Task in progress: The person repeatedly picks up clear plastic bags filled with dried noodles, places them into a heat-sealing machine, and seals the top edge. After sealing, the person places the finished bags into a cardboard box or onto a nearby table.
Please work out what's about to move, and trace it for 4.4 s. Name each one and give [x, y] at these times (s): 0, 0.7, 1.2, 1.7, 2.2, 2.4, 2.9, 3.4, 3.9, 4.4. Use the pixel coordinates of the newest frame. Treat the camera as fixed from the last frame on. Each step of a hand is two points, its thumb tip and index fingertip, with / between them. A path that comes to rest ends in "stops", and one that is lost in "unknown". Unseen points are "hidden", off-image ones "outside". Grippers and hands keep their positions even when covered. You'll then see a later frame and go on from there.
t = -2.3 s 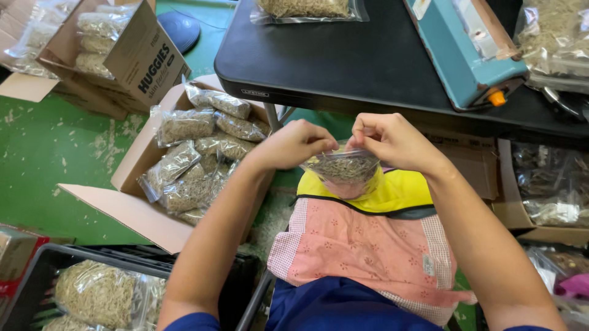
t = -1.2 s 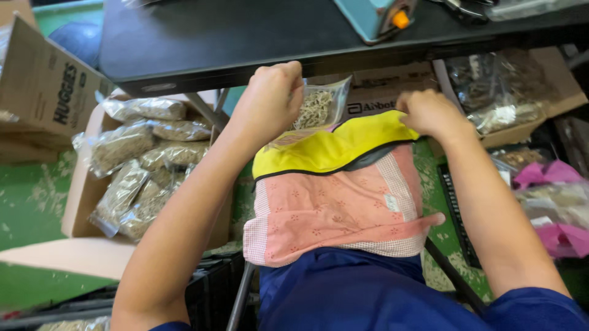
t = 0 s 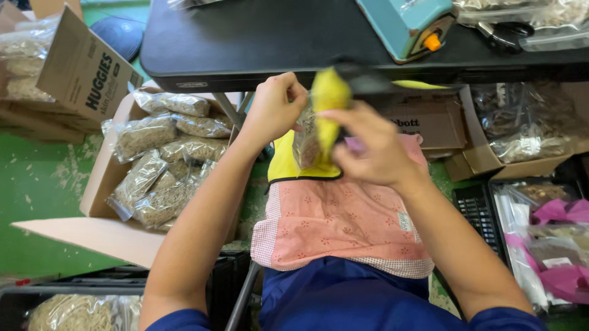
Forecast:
clear bag of dried noodles: [306, 140] [305, 133] [301, 139] [296, 141] [295, 143] [291, 151] [293, 148] [292, 148] [289, 150] [291, 140]
yellow and grey cloth: [329, 115] [309, 142] [310, 148] [300, 150] [295, 151] [292, 157] [294, 157] [296, 156] [301, 153] [314, 146]
left hand: [303, 94]/[300, 94] [285, 138]/[285, 126] [289, 138]/[290, 129] [272, 179]/[265, 175] [319, 165]/[320, 157] [324, 159]/[326, 151] [322, 159]/[324, 149] [297, 173]/[301, 164] [281, 139]/[281, 126] [284, 129]/[282, 126]
right hand: [348, 143]/[337, 118] [297, 134]/[277, 110] [291, 133]/[281, 112] [297, 130]/[281, 118] [297, 132]/[283, 124] [297, 133]/[283, 123] [293, 131]/[282, 122] [293, 135]/[284, 127] [299, 124]/[278, 110] [315, 121]/[295, 103]

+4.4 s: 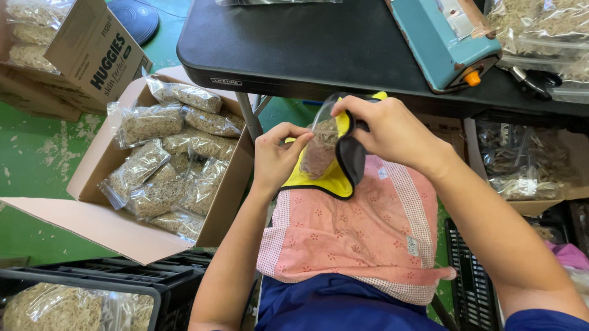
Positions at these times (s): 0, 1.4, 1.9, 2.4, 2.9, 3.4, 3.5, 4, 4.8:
clear bag of dried noodles: [319, 147] [314, 172] [323, 168] [317, 167] [318, 157] [325, 155] [326, 157] [333, 150] [293, 203]
yellow and grey cloth: [342, 156] [334, 174] [344, 160] [339, 158] [353, 169] [388, 156] [368, 176] stops
left hand: [311, 135]/[308, 132] [347, 112]/[348, 105] [328, 143]/[328, 134] [313, 137]/[314, 136] [287, 131]/[287, 132] [292, 133]/[290, 133] [293, 134]/[292, 134] [319, 162]/[316, 127] [314, 182]/[313, 170]
right hand: [349, 131]/[333, 112] [342, 164]/[324, 151] [337, 134]/[331, 111] [337, 137]/[326, 116] [378, 150]/[356, 132] [448, 165]/[425, 116] [405, 159]/[390, 97] [353, 168]/[344, 121] [344, 176]/[341, 174]

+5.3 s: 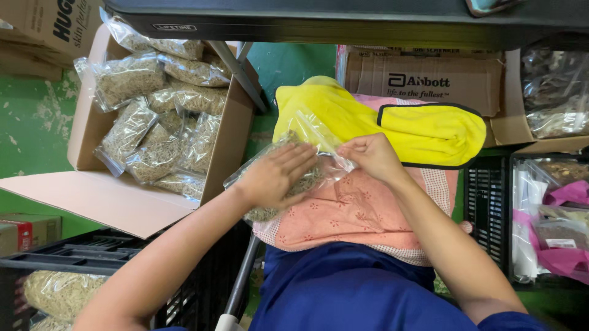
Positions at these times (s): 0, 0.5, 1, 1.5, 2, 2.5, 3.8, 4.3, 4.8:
clear bag of dried noodles: [290, 175] [292, 165] [288, 163] [288, 164] [288, 162] [287, 163] outside outside outside
teal heat sealer with lever: [492, 6] [492, 6] [492, 6] [492, 6] [492, 6] [492, 6] [492, 6] outside outside
left hand: [307, 194]/[313, 154] [304, 199]/[319, 152] [306, 195]/[318, 148] [306, 195]/[318, 149] [309, 195]/[319, 146] [311, 193]/[318, 145] [261, 1]/outside outside outside
right hand: [342, 152]/[340, 151] [344, 158]/[341, 156] [343, 165]/[342, 161] [336, 153]/[338, 153] [328, 142]/[331, 141] [308, 125]/[314, 122] outside outside outside

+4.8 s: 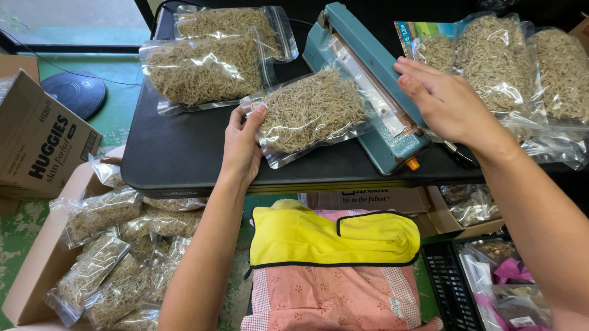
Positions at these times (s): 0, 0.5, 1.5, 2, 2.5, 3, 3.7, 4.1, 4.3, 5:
clear bag of dried noodles: [311, 112] [310, 113] [306, 114] [300, 125] [292, 124] [287, 111] [367, 175] [547, 63] [524, 48] [524, 48]
left hand: [259, 108]/[259, 104] [261, 109]/[259, 103] [257, 112]/[256, 102] [256, 117]/[253, 106] [253, 119]/[250, 108] [247, 112]/[247, 101] [343, 165]/[338, 131] [441, 174]/[444, 147] [412, 167]/[417, 144] [235, 110]/[237, 78]
right hand: [403, 81]/[399, 66] [404, 87]/[401, 70] [424, 99]/[401, 79] [420, 111]/[411, 118] [413, 110]/[402, 114] [412, 103]/[401, 108] [471, 199]/[450, 164] outside [562, 110]/[539, 101] [275, 95]/[282, 67]

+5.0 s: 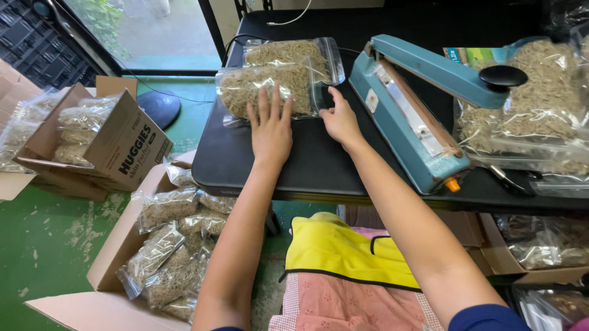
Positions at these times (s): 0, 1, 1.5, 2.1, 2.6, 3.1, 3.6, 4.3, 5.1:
clear bag of dried noodles: [267, 93] [267, 95] [289, 135] [309, 244] [306, 298] [298, 259] [308, 241] [405, 244] [325, 260]
yellow and grey cloth: [350, 252] [350, 252] [350, 252] [350, 252] [350, 252] [350, 252] [350, 252] [350, 252] [328, 205]
left hand: [285, 123]/[290, 96] [316, 145]/[306, 122] [297, 214]/[292, 192] [317, 263]/[318, 261] [299, 249]/[304, 251] [309, 219]/[306, 217] [301, 178]/[294, 180] [383, 200]/[379, 200] [317, 188]/[308, 189]
right hand: [321, 113]/[330, 89] [318, 139]/[315, 122] [324, 191]/[322, 175] [342, 257]/[347, 260] [326, 247]/[329, 242] [314, 241]/[321, 229] [327, 240]/[335, 231] [465, 257]/[461, 259] [323, 259]/[324, 248]

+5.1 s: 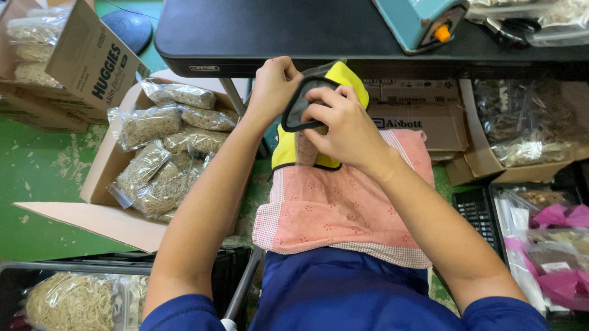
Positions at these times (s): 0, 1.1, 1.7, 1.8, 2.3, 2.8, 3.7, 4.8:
clear bag of dried noodles: [306, 133] [305, 127] [304, 130] [303, 123] [301, 126] [302, 125] [295, 139] [304, 123]
yellow and grey cloth: [318, 110] [322, 134] [318, 137] [320, 134] [320, 138] [311, 161] [309, 136] [357, 136]
left hand: [301, 76]/[292, 78] [295, 106]/[293, 95] [295, 107]/[294, 95] [292, 105]/[290, 94] [283, 94]/[283, 93] [313, 69]/[311, 72] [302, 110]/[303, 102] [282, 105]/[285, 100]
right hand: [304, 133]/[305, 120] [308, 102]/[298, 74] [305, 103]/[291, 71] [314, 102]/[297, 69] [318, 109]/[292, 78] [310, 159]/[285, 145] [297, 101]/[291, 72] [397, 119]/[378, 83]

